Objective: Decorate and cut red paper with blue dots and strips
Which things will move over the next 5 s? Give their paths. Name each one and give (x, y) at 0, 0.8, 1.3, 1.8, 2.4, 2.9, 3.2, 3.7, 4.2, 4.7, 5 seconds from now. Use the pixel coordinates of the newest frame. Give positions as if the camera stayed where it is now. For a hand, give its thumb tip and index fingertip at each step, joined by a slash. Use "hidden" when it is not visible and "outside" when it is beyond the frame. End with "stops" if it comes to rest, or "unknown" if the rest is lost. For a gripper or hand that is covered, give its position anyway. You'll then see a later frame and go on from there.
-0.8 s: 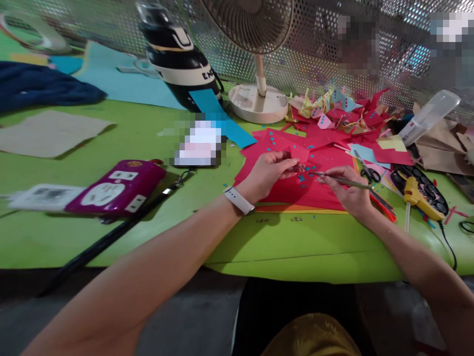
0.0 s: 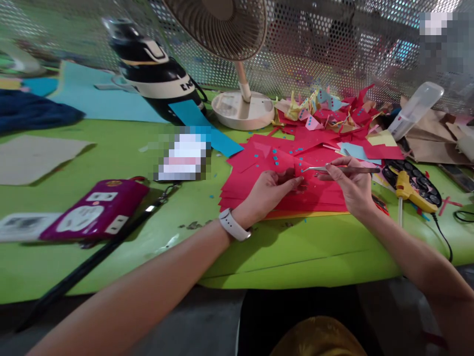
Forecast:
left hand: (308, 179)/(304, 181) (310, 181)/(305, 182) (310, 181)/(306, 181) (310, 182)/(306, 183) (311, 182)/(306, 185) (311, 183)/(308, 184) (311, 182)/(307, 184) (311, 182)/(308, 184) (302, 174)/(297, 176) (305, 174)/(298, 180) (305, 174)/(295, 177)
right hand: (326, 165)/(333, 165) (326, 166)/(334, 167) (326, 167)/(335, 166) (325, 168)/(335, 167) (328, 168)/(337, 166) (329, 167)/(338, 165) (329, 166)/(338, 165) (329, 166)/(338, 165) (332, 164)/(338, 164) (323, 171)/(327, 173) (326, 168)/(328, 171)

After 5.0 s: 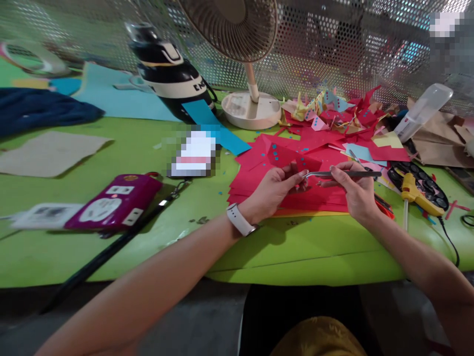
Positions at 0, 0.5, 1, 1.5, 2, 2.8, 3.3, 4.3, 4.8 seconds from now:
red folded paper crane with blue dots: (289, 161) (285, 160) (305, 161) (313, 166) (309, 170) (319, 189) (306, 170) (288, 156) (288, 154)
metal tweezers: (342, 174) (359, 170) (333, 188) stops
yellow hot glue gun: (416, 194) (416, 194) (416, 194) (416, 194) (416, 194) (416, 194) (416, 194) (410, 190) (412, 178)
left hand: (311, 173)/(302, 176) (304, 169)/(301, 167) (312, 174)/(305, 176) (321, 186)/(316, 186) (320, 187)/(312, 188) (327, 203)/(319, 206) (316, 181)/(309, 183) (303, 165)/(295, 163) (304, 165)/(296, 163)
right hand: (333, 168)/(334, 171) (343, 167)/(340, 163) (337, 170)/(329, 164) (323, 169)/(332, 184) (322, 172)/(331, 188) (340, 161)/(339, 177) (377, 139)/(376, 143) (410, 198)/(413, 178) (393, 180)/(411, 174)

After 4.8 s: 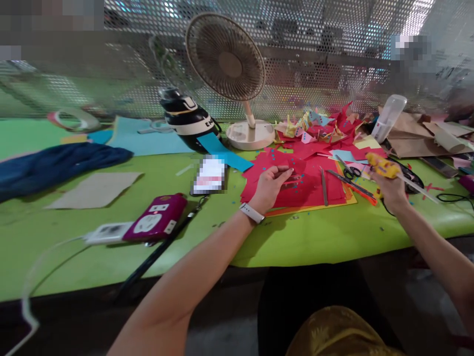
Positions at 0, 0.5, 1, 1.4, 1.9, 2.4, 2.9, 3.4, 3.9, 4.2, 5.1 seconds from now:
yellow hot glue gun: (384, 167) (333, 170) (328, 181) (327, 183) (327, 183) (327, 183) (327, 183) (327, 183) (327, 183) (327, 182) (340, 169)
left hand: (296, 170)/(290, 170) (295, 170)/(289, 171) (297, 172)/(292, 174) (299, 172)/(293, 174) (300, 172)/(294, 174) stops
right hand: (370, 172)/(384, 165) (320, 176)/(324, 179) (316, 189)/(326, 194) (314, 192)/(323, 196) (314, 191)/(319, 193) (314, 190)/(320, 194) (314, 191)/(320, 194) (314, 191)/(322, 196) stops

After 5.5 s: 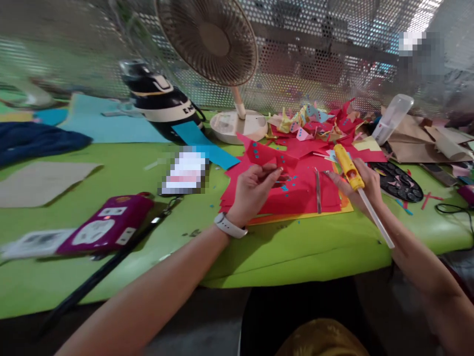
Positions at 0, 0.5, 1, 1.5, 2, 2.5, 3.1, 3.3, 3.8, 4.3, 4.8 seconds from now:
red folded paper crane with blue dots: (267, 159) (266, 157) (257, 156) (249, 151) (249, 151) (251, 151) (244, 148) (242, 147) (245, 149) (250, 151) (251, 152)
metal tweezers: (318, 191) (318, 191) (318, 191) (329, 167) (321, 175) (320, 172) (319, 173) (328, 155) (312, 167) (318, 166) (315, 170)
yellow hot glue gun: (349, 168) (387, 181) (393, 185) stops
left hand: (285, 171)/(277, 171) (281, 167)/(274, 167) (269, 161)/(265, 161) (264, 156)/(260, 157) (263, 155)/(259, 157) (265, 156)/(262, 157) (257, 152)/(254, 154) (253, 152)/(252, 153) (258, 155)/(255, 155) (262, 157)/(258, 158) (264, 157)/(260, 158)
right hand: (332, 173)/(346, 177) (386, 192)/(390, 176) (336, 189)/(318, 187) (326, 174)/(327, 170) (316, 175)/(318, 171) (309, 176)/(311, 176) (310, 179)/(311, 183) (314, 158)/(316, 160) (294, 171)/(296, 172) (302, 167)/(306, 169) (299, 171)/(300, 173)

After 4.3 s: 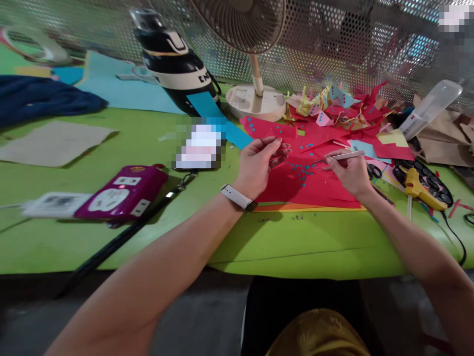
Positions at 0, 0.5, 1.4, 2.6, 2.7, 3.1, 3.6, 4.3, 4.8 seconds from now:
metal tweezers: (341, 157) (338, 161) (329, 170) (330, 172) (329, 172) (334, 169) (327, 176) (326, 176) (324, 180)
right hand: (324, 156)/(326, 159) (321, 161)/(320, 163) (315, 172)/(312, 172) (314, 174)/(311, 173) (315, 174)/(312, 173) (317, 172)/(314, 172) (311, 178)/(308, 176) (311, 178)/(308, 175) (310, 182)/(305, 180)

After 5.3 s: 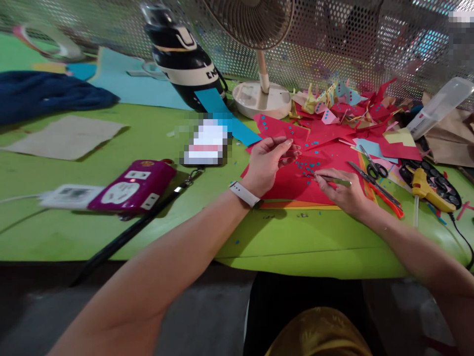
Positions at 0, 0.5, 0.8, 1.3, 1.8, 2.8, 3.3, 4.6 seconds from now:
red folded paper crane with blue dots: (284, 133) (290, 141) (300, 145) stops
metal tweezers: (330, 179) (347, 184) (349, 196) (342, 197) (341, 199) (340, 198) (340, 198) (351, 183)
left hand: (294, 139)/(289, 141) (307, 149)/(301, 150) (317, 158)/(308, 159) stops
right hand: (316, 180)/(310, 177) (331, 178)/(320, 174) (332, 187)/(319, 182) (331, 189)/(319, 185) (330, 189)/(321, 181) (330, 187)/(323, 178) (330, 186)/(322, 181) (336, 177)/(329, 167)

